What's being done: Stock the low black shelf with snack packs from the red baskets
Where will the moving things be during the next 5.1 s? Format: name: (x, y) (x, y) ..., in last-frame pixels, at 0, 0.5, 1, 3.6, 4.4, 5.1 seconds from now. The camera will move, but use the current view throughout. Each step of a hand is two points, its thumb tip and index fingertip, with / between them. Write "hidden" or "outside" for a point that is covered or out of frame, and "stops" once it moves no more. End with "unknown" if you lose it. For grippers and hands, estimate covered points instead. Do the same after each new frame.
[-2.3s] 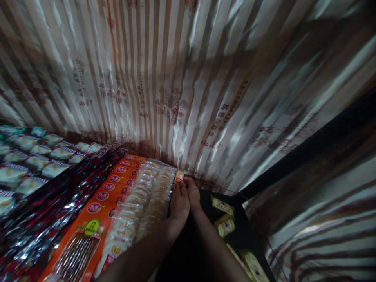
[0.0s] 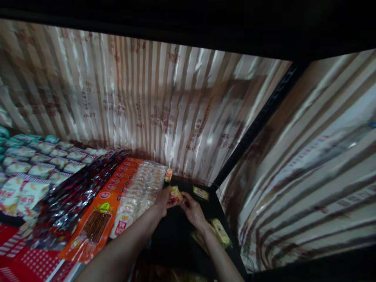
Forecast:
small yellow snack pack with red label: (176, 194) (177, 186) (178, 178) stops
small yellow snack pack with red label: (201, 193) (201, 193) (201, 193) (216, 188) (182, 205) (176, 212)
right hand: (180, 201)/(179, 195) (178, 193)/(177, 192) (180, 184)/(181, 184) (224, 188)/(225, 187) (188, 207)/(187, 210) (178, 214)/(178, 210)

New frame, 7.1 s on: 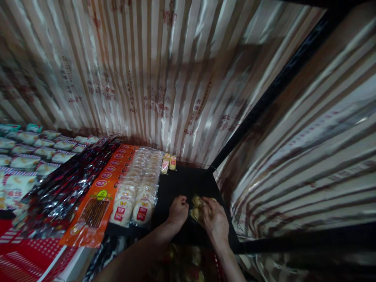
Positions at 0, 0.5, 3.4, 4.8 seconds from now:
small yellow snack pack with red label: (198, 216) (201, 222) (166, 168) (165, 171)
small yellow snack pack with red label: (199, 202) (199, 202) (199, 202) (185, 220)
left hand: (185, 204)/(187, 199) (189, 221)/(194, 214) (168, 178)/(165, 172) unknown
right hand: (205, 204)/(202, 199) (209, 233)/(209, 221) (167, 171)/(168, 171) (186, 220)/(185, 209)

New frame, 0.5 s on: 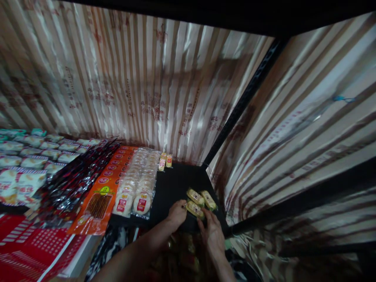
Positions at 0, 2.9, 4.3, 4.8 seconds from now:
small yellow snack pack with red label: (194, 209) (163, 166) (162, 169) (162, 169)
small yellow snack pack with red label: (196, 197) (196, 197) (180, 208) (179, 198)
left hand: (184, 209)/(189, 203) (164, 173)/(162, 168) unknown
right hand: (201, 218)/(201, 209) (164, 167)/(165, 168) (181, 207)/(180, 199) (190, 198)/(182, 200)

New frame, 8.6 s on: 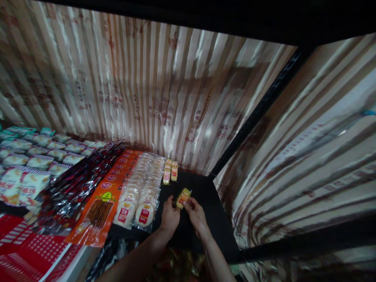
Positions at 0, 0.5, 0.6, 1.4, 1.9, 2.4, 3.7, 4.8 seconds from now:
small yellow snack pack with red label: (183, 198) (176, 179) (175, 177) (174, 176) (174, 176) (174, 175) (173, 179) (173, 179)
left hand: (177, 208)/(174, 197) (174, 196)/(174, 184) (173, 195)/(174, 182) (171, 194)/(173, 182) (172, 190)/(174, 180) (172, 191)/(174, 179) outside/(154, 279) outside/(152, 276)
right hand: (183, 201)/(183, 199) (178, 183)/(177, 181) (177, 182)/(177, 180) (177, 179)/(180, 177) (176, 177)/(178, 174) (177, 179)/(180, 176) outside/(161, 281) outside

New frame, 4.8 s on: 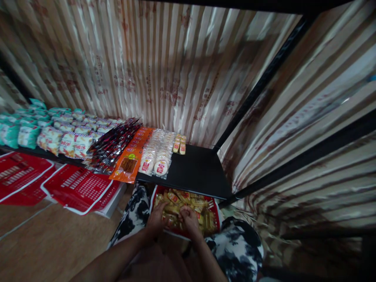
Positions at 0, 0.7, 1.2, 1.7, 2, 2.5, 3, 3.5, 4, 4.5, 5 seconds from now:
small yellow snack pack with red label: hidden (180, 194) (186, 172) (181, 155) (178, 152) stops
left hand: (165, 219)/(168, 205) (178, 195)/(179, 194) (180, 178)/(180, 171) (182, 160)/(180, 157) (181, 158)/(180, 154) (187, 156)/(190, 149) (191, 154)/(189, 148) (182, 162)/(183, 159) (170, 205)/(170, 199) unknown
right hand: (182, 207)/(181, 211) (183, 196)/(183, 193) (187, 174)/(189, 172) (182, 157)/(185, 157) (181, 154)/(182, 154) (180, 155)/(180, 151) (180, 156)/(178, 151) (184, 161)/(183, 159) (184, 201)/(182, 196) (182, 203)/(178, 195) unknown

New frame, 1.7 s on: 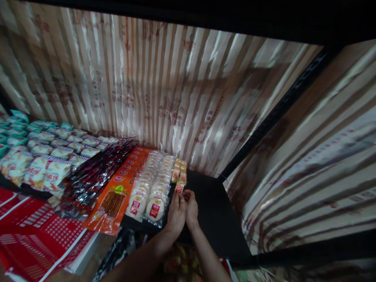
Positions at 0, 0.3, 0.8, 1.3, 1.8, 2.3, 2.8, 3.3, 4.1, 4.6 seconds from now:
small yellow snack pack with red label: (179, 187) (177, 182) (176, 181) stops
small yellow snack pack with red label: hidden hidden hidden hidden hidden hidden hidden hidden (186, 217) (177, 192)
left hand: (181, 198)/(179, 192) (179, 194)/(178, 187) (188, 191)/(190, 180) (192, 189)/(190, 179) (182, 203)/(182, 196) (163, 269)/(164, 254) unknown
right hand: (182, 194)/(185, 193) (180, 189)/(181, 188) (179, 189)/(179, 183) (179, 189)/(177, 182) (183, 201)/(183, 195) (184, 265)/(181, 252) (180, 265)/(175, 248) unknown

